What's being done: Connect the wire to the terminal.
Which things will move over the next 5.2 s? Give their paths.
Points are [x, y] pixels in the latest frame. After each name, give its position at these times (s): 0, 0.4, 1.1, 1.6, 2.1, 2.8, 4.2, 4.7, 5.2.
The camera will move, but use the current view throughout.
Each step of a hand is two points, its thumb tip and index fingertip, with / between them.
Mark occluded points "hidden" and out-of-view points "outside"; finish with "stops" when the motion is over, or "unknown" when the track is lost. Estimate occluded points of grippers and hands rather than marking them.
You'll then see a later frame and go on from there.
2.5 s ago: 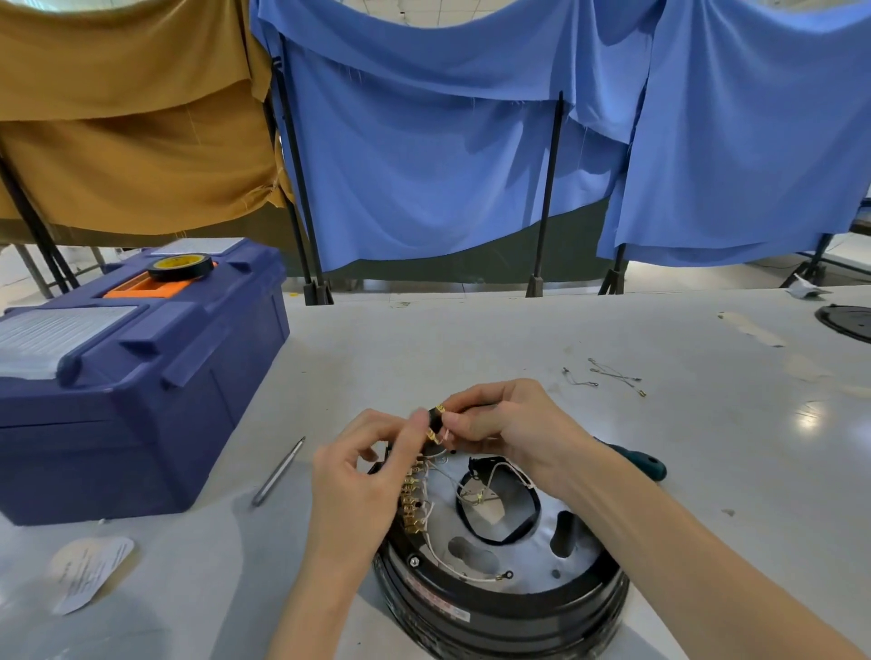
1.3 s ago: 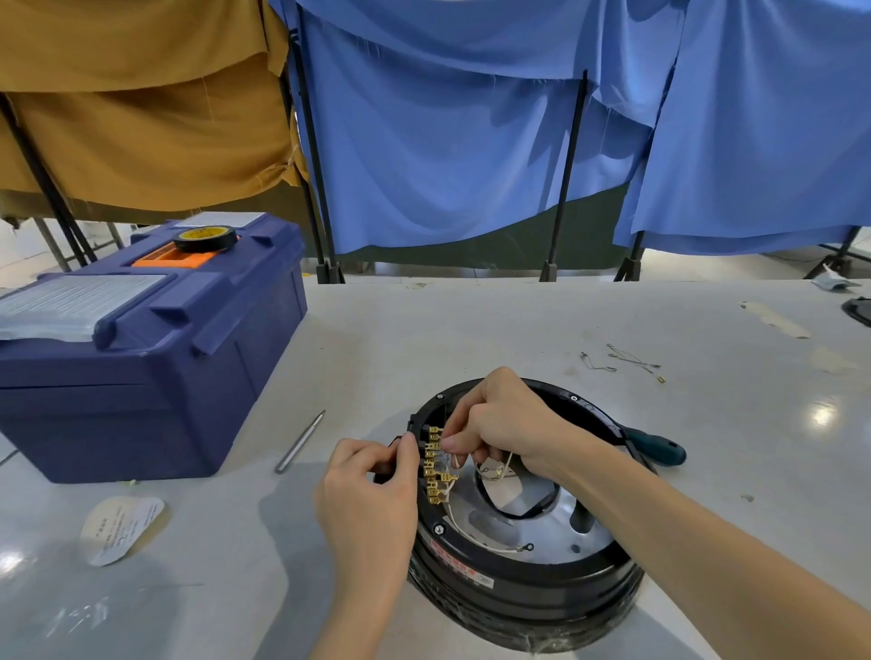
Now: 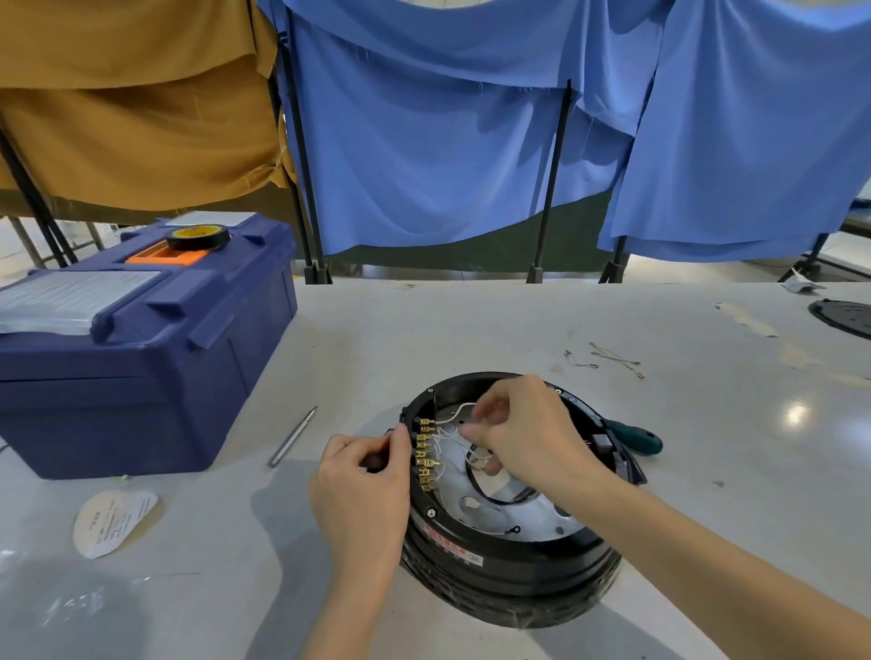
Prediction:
short white wire with brass terminals: [449, 438] [434, 463] [435, 464] [432, 464] [434, 460] [427, 460] [434, 460] [432, 457] hidden
left hand: [401, 423]/[405, 447] [406, 440]/[404, 464] [403, 439]/[405, 468] [400, 440]/[404, 472] [400, 440]/[405, 470] [400, 442]/[407, 473] [400, 442]/[406, 475] [399, 441]/[405, 472] [406, 416]/[399, 409]
right hand: [460, 422]/[471, 419] [429, 463]/[442, 467] [428, 468]/[455, 464] [430, 468]/[453, 471] [434, 462]/[446, 467] [424, 459]/[433, 456] [437, 465]/[440, 467] [430, 459]/[429, 463] [532, 387]/[533, 399]

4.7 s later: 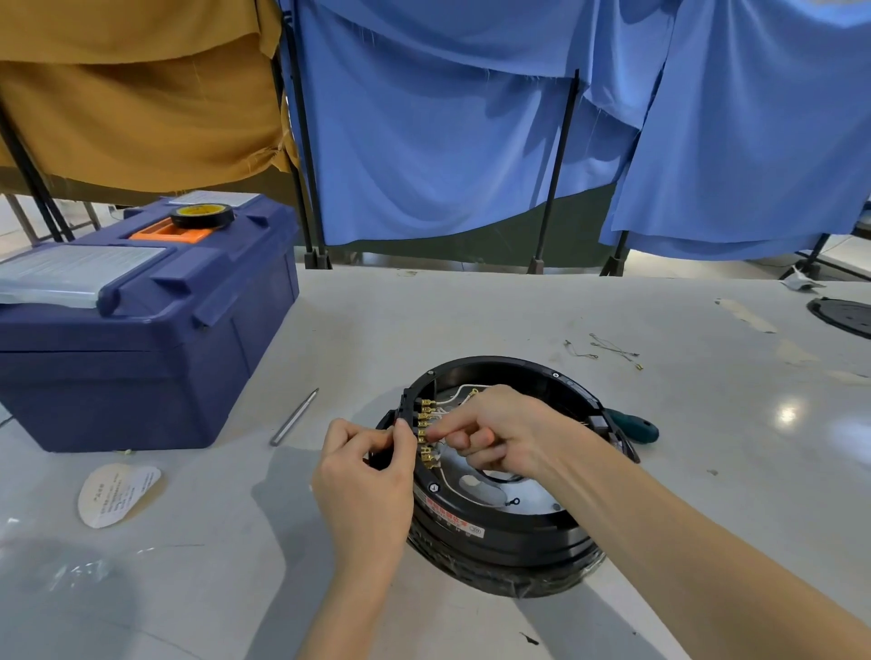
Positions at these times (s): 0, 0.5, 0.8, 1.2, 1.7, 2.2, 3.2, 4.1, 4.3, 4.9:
short white wire with brass terminals: [580, 352] [580, 352] [580, 352] [566, 343] [539, 318] [476, 403] [473, 400] [443, 441] [454, 435] [431, 449]
left hand: [401, 421]/[406, 452] [408, 398]/[401, 391] [419, 396]/[422, 376] [415, 401]/[420, 382] [415, 388]/[422, 375] [466, 409]/[471, 411] [463, 412]/[470, 398] [400, 431]/[400, 440] [399, 434]/[404, 468] [401, 443]/[400, 483]
right hand: [431, 441]/[430, 444] [533, 373]/[534, 384] [601, 352]/[592, 350] [575, 361]/[562, 378] [546, 326]/[545, 315] [482, 410]/[475, 402] [469, 403]/[460, 420] [439, 437]/[442, 447] [436, 438]/[437, 447] [436, 440]/[429, 447]

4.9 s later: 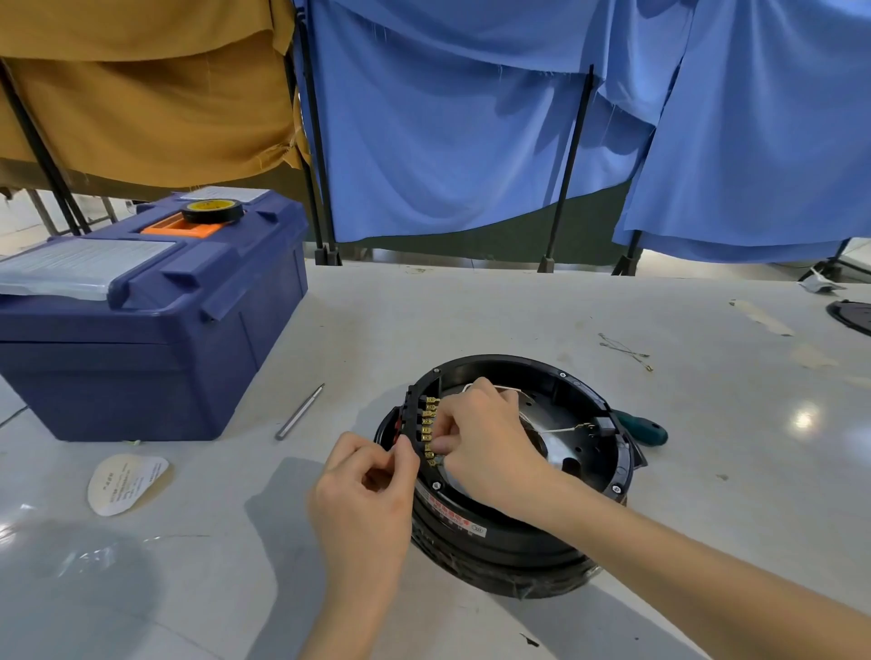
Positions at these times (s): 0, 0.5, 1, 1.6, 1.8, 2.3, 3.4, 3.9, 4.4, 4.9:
round black cooker base: [517, 474] [515, 474] [513, 475] [513, 474] [509, 475] [503, 461] [502, 437] [499, 442] [516, 432] [516, 432]
long white wire with brass terminals: [625, 350] [625, 350] [625, 350] [625, 350] [625, 350] [625, 350] hidden hidden [551, 331] [516, 335]
left hand: [404, 441]/[402, 481] [401, 441]/[402, 481] [400, 441]/[401, 484] [403, 441]/[402, 481] [393, 431]/[394, 472] [441, 367]/[442, 352] [445, 358]/[453, 345] [441, 365]/[451, 351] [508, 334]/[507, 279] [478, 344]/[492, 348]
right hand: [440, 439]/[432, 446] [448, 426]/[449, 446] [446, 433]/[435, 421] [446, 438]/[431, 434] [485, 374]/[487, 373] [574, 382]/[545, 361] [591, 373]/[574, 374] [566, 369]/[565, 374] [545, 337]/[545, 345] [548, 351]/[533, 344]

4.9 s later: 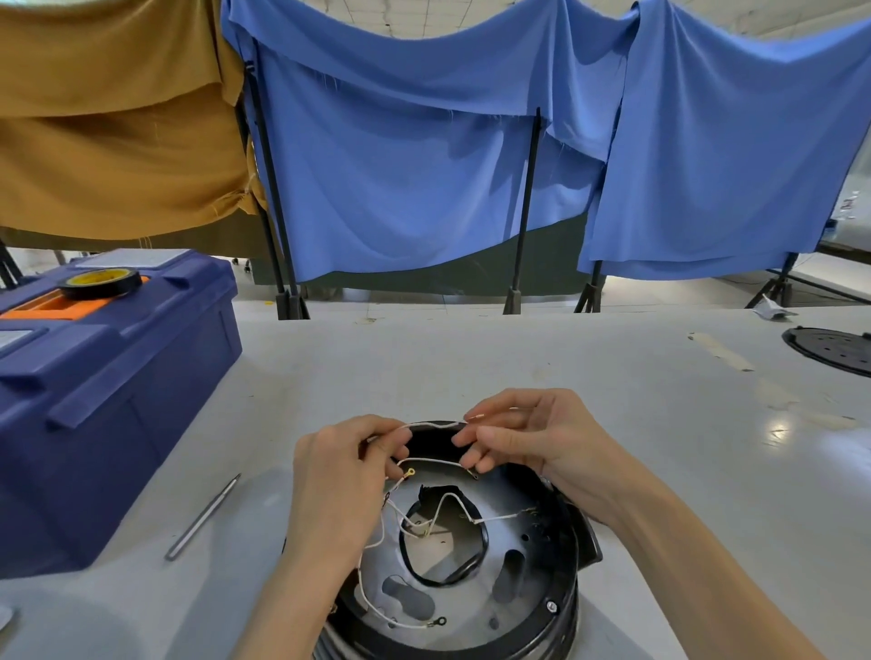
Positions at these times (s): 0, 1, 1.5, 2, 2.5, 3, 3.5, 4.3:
round black cooker base: [438, 547] [438, 547] [441, 556] [439, 566] [437, 568] stops
long white wire with brass terminals: [435, 425] [457, 437] [493, 497] [526, 517] [529, 515] [532, 517] [433, 514] [443, 500]
left hand: [402, 427]/[416, 433] [445, 438]/[460, 436] [493, 494]/[503, 491] [522, 495]/[526, 492] [526, 499]/[523, 501] [531, 500]/[525, 500] [508, 507]/[520, 484] [518, 498]/[525, 479]
right hand: [478, 437]/[465, 423] [493, 402]/[474, 418] [509, 433]/[494, 435] [512, 441]/[496, 434] stops

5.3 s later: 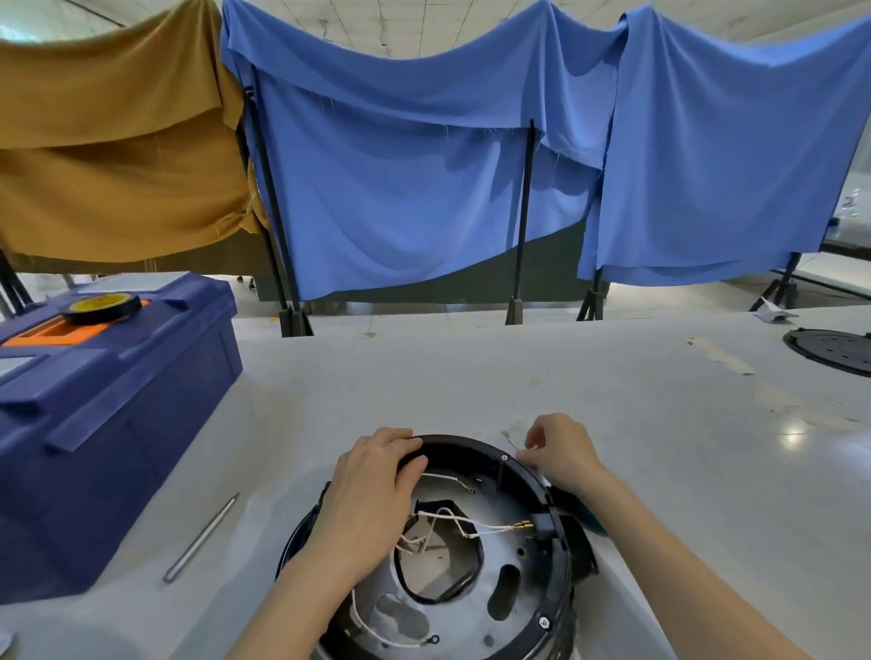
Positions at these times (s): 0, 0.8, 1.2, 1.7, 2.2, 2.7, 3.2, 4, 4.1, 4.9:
round black cooker base: [438, 554] [434, 581] [434, 581] [434, 581] [436, 586] [432, 582] [429, 578] [424, 576] stops
long white wire with brass terminals: [513, 441] [479, 484] [474, 512] [489, 520] [501, 553] [510, 537] [512, 539] [502, 531] stops
left hand: [421, 443]/[428, 422] [481, 485]/[478, 482] [472, 514]/[473, 515] [490, 507]/[493, 520] [487, 543]/[493, 563] [511, 551]/[511, 548] [513, 547]/[512, 546] [505, 545]/[499, 535] [505, 547]/[502, 539] [502, 537]/[502, 535]
right hand: [522, 449]/[530, 448] [480, 473]/[482, 481] [489, 503]/[491, 509] [490, 499]/[477, 477] [504, 480]/[507, 456] [520, 495]/[508, 490] [517, 492]/[507, 470] [513, 491]/[500, 468] [513, 491]/[503, 475] [511, 492]/[500, 464]

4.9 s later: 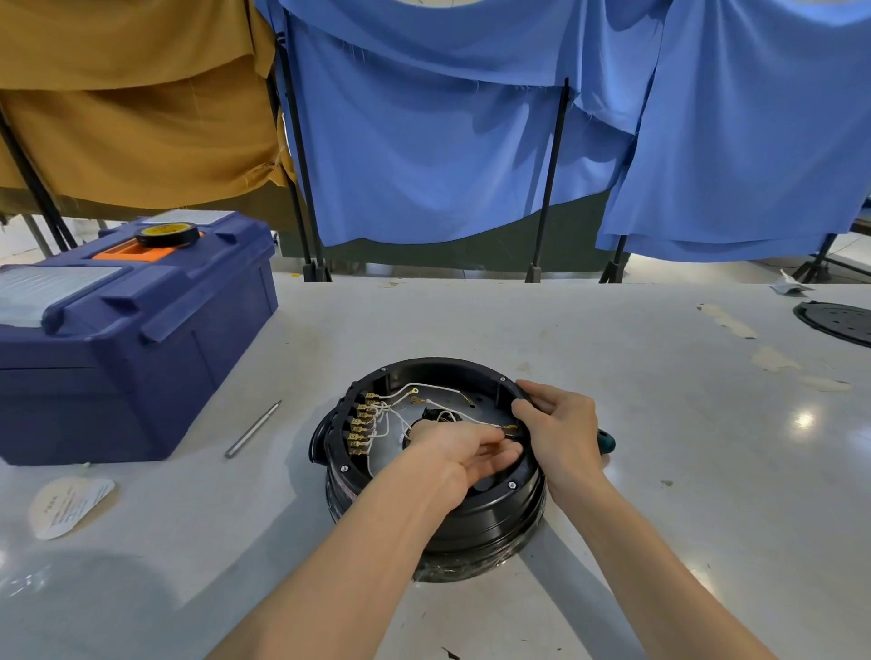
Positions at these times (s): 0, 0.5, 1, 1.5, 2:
long white wire with brass terminals: [506, 434] [506, 433] [497, 427] [501, 430] [480, 431]
left hand: [504, 438]/[504, 436] [505, 438]/[506, 435] [511, 442]/[510, 440] [509, 444]/[510, 441] [489, 455]/[473, 447]

